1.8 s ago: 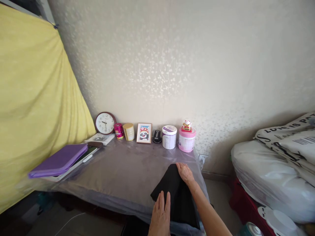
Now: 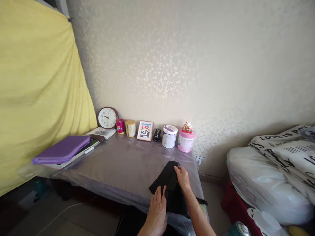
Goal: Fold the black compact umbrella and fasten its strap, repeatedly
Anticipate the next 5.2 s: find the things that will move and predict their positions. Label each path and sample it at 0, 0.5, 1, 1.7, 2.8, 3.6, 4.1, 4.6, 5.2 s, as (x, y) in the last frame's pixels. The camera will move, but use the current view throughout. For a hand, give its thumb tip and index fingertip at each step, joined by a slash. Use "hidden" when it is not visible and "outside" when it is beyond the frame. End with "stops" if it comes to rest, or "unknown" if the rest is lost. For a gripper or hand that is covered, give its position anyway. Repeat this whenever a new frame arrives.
left hand: (163, 218)/(164, 188) (163, 216)/(163, 191) (170, 206)/(172, 191) (162, 220)/(166, 189) (155, 211)/(161, 180) (161, 206)/(160, 178) (161, 206)/(162, 178) (158, 210)/(158, 182) (159, 212)/(159, 183)
right hand: (175, 166)/(175, 166) (168, 167)/(167, 166) (166, 171)/(163, 171) (168, 173)/(163, 173) (192, 183)/(189, 180) unknown

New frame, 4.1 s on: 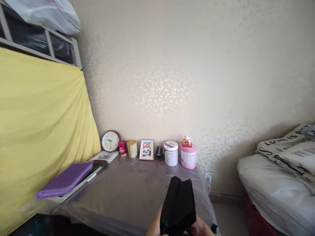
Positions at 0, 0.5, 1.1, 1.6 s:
black compact umbrella: (178, 205) (181, 209) (182, 212) (183, 211)
left hand: outside/(165, 203) outside/(162, 209) stops
right hand: (174, 211)/(173, 217) (195, 218)/(194, 220) (194, 204)/(195, 204) (188, 193)/(188, 198)

